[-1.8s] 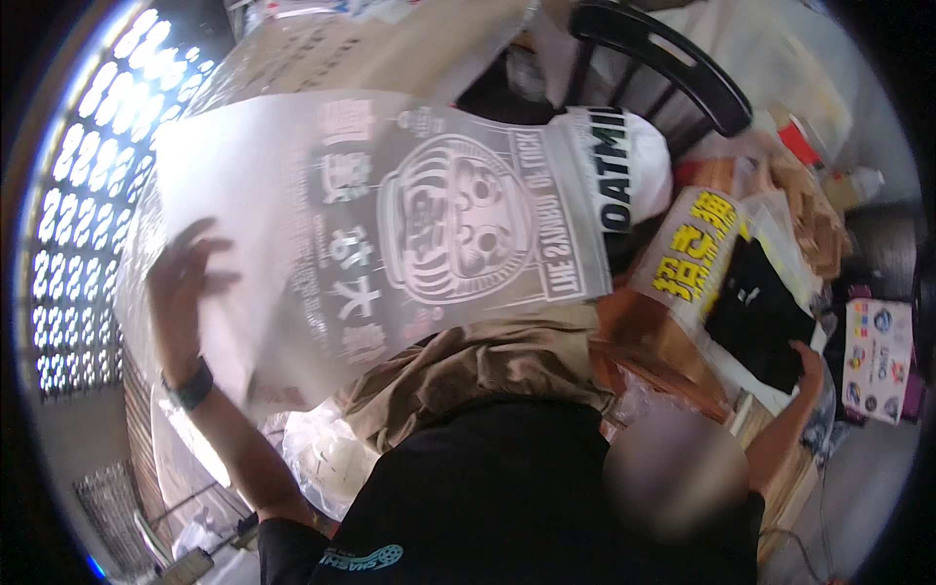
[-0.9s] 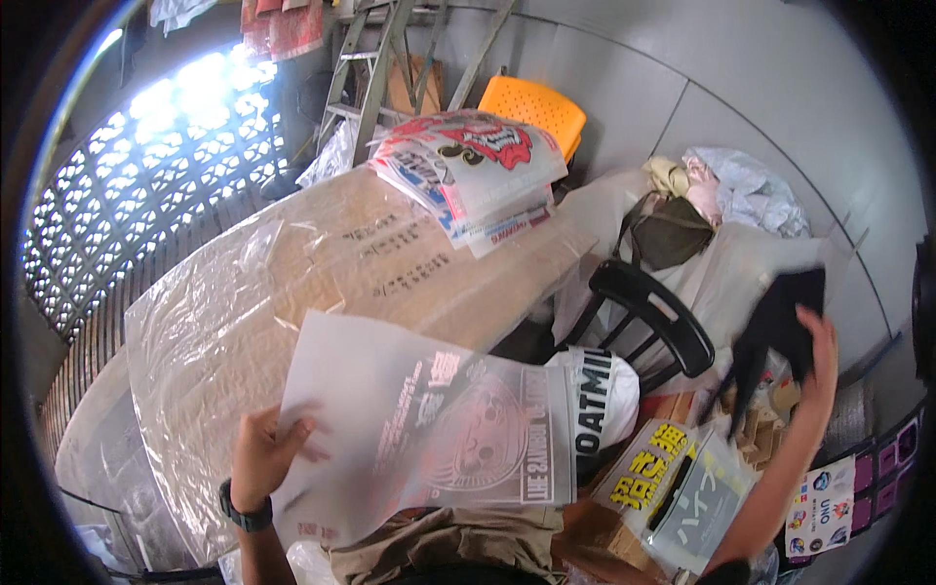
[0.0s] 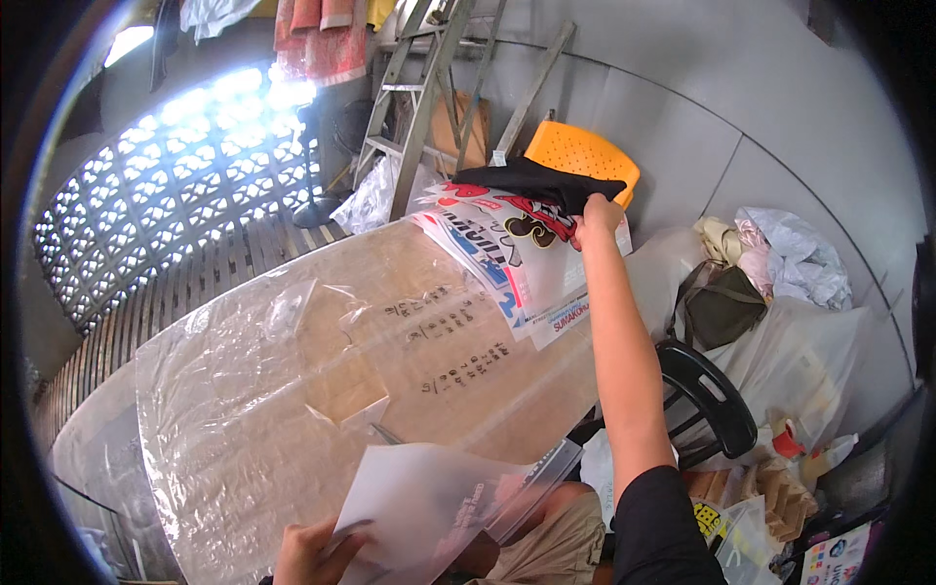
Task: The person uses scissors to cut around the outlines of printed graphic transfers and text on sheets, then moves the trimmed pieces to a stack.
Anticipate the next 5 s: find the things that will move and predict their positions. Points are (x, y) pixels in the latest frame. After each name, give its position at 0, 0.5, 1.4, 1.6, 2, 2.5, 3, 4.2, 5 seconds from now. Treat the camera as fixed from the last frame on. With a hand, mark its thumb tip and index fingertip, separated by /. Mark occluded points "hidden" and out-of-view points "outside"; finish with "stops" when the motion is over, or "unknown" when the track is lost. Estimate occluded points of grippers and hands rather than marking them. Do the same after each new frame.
translucent daruma print transfer sheet: (446, 505) (395, 557) (204, 504) (232, 513) (303, 493) (225, 492) (232, 517) (240, 534) (239, 537)
black-handled scissors: (388, 434) (388, 434) (518, 442) (572, 460) (584, 554) outside outside outside outside
left hand: (355, 541)/(359, 526) (290, 576)/(299, 549) (68, 432)/(73, 421) (97, 370)/(101, 351) (318, 523)/(280, 474) (252, 578)/(218, 533) (307, 561)/(254, 519) outside/(263, 540) outside/(260, 534)
right hand: (587, 192)/(595, 190) (506, 377)/(505, 368) (537, 421)/(540, 410) (580, 439)/(578, 424) (586, 550)/(575, 510) outside outside outside outside

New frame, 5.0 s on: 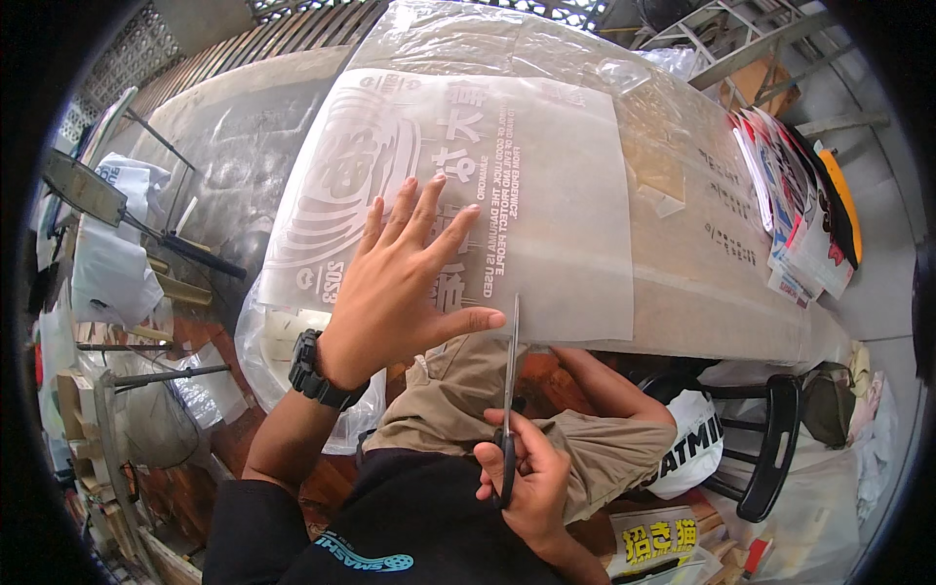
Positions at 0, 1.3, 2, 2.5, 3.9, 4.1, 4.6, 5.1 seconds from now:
translucent daruma print transfer sheet: (439, 197) (433, 193) (425, 179) (429, 178) (416, 166) (385, 170) (416, 147) (432, 140)
black-handled scissors: (509, 409) (517, 349) (521, 312) (522, 285) (543, 114) (552, 159) (714, 261) (557, 397)
left hand: (498, 330)/(468, 212) (502, 331)/(467, 211) (498, 327)/(467, 212) (496, 327)/(467, 216) (509, 330)/(472, 217) (510, 333)/(473, 221) (417, 313)/(420, 261) (470, 271)/(458, 200)
right hand: (473, 447)/(488, 412) (483, 374)/(521, 318) (492, 322)/(523, 283) (497, 286)/(521, 262) (517, 94)/(538, 101) (538, 183)/(547, 128) (702, 297)/(717, 265) (539, 450)/(535, 418)

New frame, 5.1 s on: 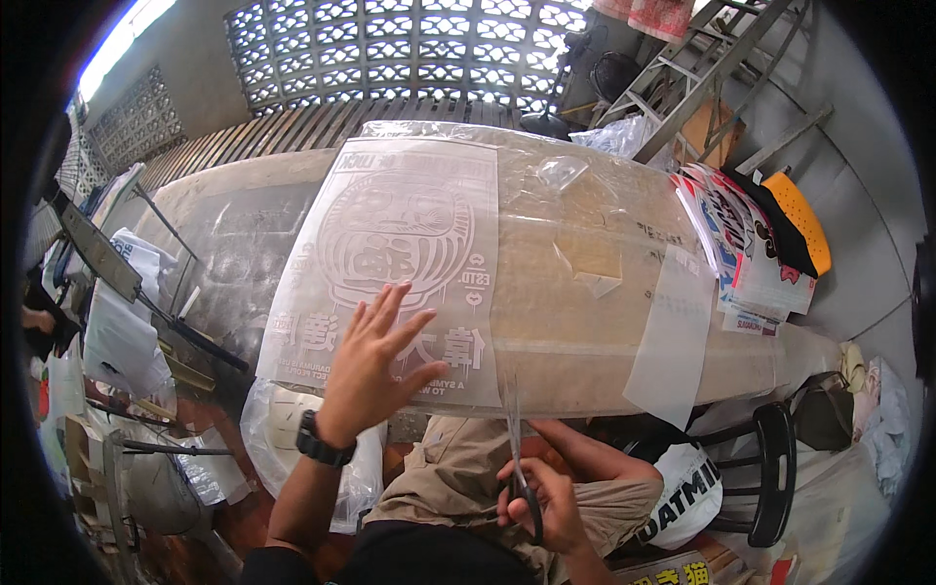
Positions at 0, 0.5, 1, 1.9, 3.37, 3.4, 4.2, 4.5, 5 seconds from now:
black-handled scissors: (518, 461) (489, 473) (486, 466) (489, 463) (487, 434) (487, 434) (489, 367) (489, 354) (490, 321)
left hand: (433, 365)/(419, 310) (449, 370)/(422, 312) (458, 379)/(423, 313) (468, 404)/(422, 313) unknown
right hand: (504, 505)/(504, 481) (473, 497)/(469, 486) (467, 487)/(464, 472) (463, 494)/(469, 480) (462, 451)/(492, 408) (463, 447)/(491, 405) (466, 369)/(489, 350) (466, 350)/(489, 336) (469, 316)/(489, 303)

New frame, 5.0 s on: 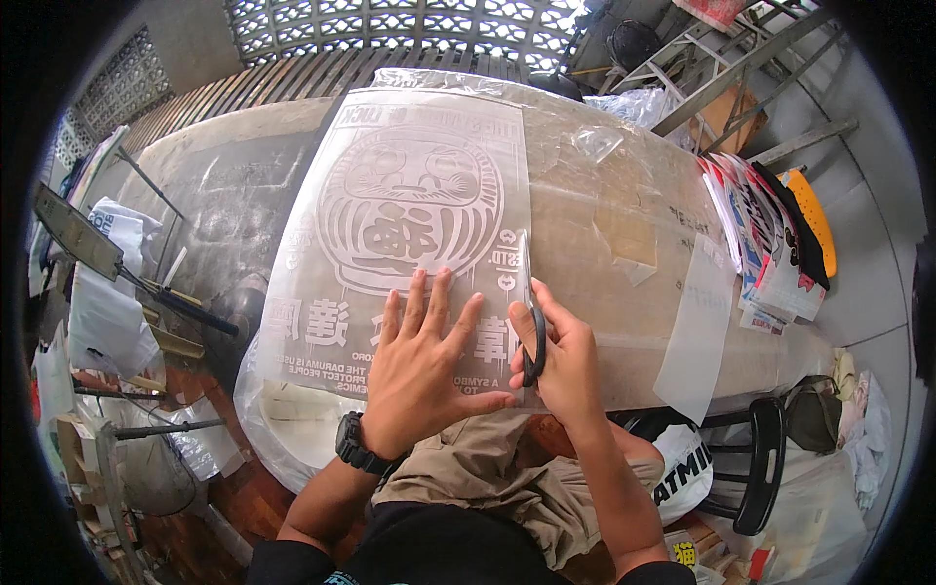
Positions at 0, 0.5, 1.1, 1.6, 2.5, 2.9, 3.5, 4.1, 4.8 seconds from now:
translucent daruma print transfer sheet: (402, 237) (405, 234) (402, 228) (381, 271) (379, 269) (379, 269) (382, 267) (381, 264) (408, 244)
black-handled scissors: (531, 307) (529, 266) (527, 234) (510, 285) (506, 247) (505, 232) (503, 207) (521, 145) (659, 233)
left hand: (507, 400)/(474, 299) (507, 405)/(472, 299) (508, 409)/(474, 302) (487, 464)/(451, 362) (485, 460)/(454, 368) (486, 458)/(455, 370) (486, 458)/(454, 372) (489, 455)/(459, 376) (370, 359)/(358, 318)
right hand: (513, 304)/(525, 283) (510, 257)/(524, 246) (510, 222)/(525, 217) (487, 277)/(505, 259) (488, 235)/(505, 224) (485, 219)/(504, 215) (482, 185)/(503, 187) (505, 117)/(508, 129) (638, 272)/(660, 238)

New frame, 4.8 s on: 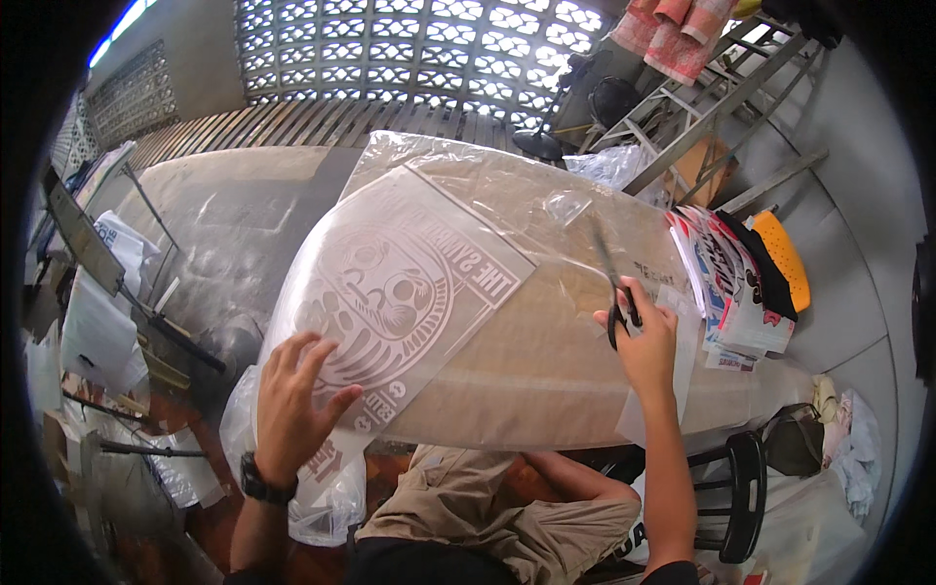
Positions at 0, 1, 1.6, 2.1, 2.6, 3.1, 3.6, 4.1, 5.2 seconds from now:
translucent daruma print transfer sheet: (388, 300) (353, 325) stops
black-handled scissors: (614, 285) (470, 493) (472, 496) (472, 495) (474, 483) (471, 470) (467, 439) (464, 405) (454, 343)
left hand: (352, 400)/(342, 363) (432, 410)/(409, 347) (444, 428)/(407, 348) (449, 434)/(408, 347) unknown
right hand: (596, 322)/(616, 289) (450, 529)/(451, 503) (450, 527)/(454, 506) (454, 532)/(475, 470) (453, 519)/(475, 457) (456, 502)/(473, 440) (442, 460)/(468, 415) (441, 412)/(464, 381) (429, 341)/(454, 323)

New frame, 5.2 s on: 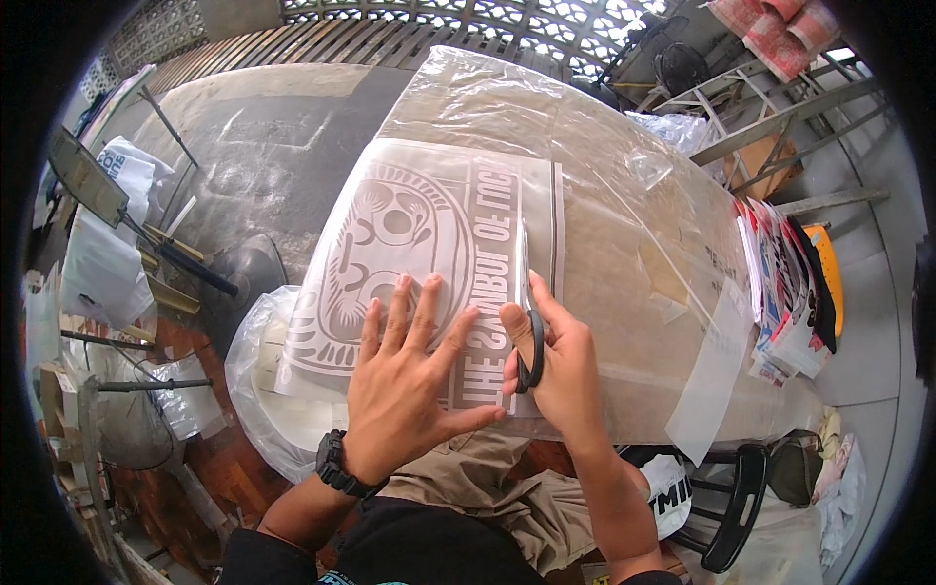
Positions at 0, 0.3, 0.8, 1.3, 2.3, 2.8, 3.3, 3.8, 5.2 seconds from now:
translucent daruma print transfer sheet: (402, 271) (402, 267) (401, 267) (400, 268) (458, 241) (458, 248) (458, 248) (402, 248) (403, 260)
black-handled scissors: (526, 310) (529, 289) (529, 259) (544, 236) (632, 438) (704, 510) (639, 472) (528, 509) (496, 489)
film offcut with dark stripe: hidden hidden (543, 292) (543, 292) (543, 292) (393, 421) hidden hidden hidden
right hand: (504, 307)/(524, 282) (507, 281)/(525, 263) (508, 240)/(521, 233) (514, 254)/(541, 206) (619, 431)/(646, 402) (672, 496)/(686, 469) (597, 498)/(609, 468) (513, 555)/(499, 518) (466, 523)/(472, 499)

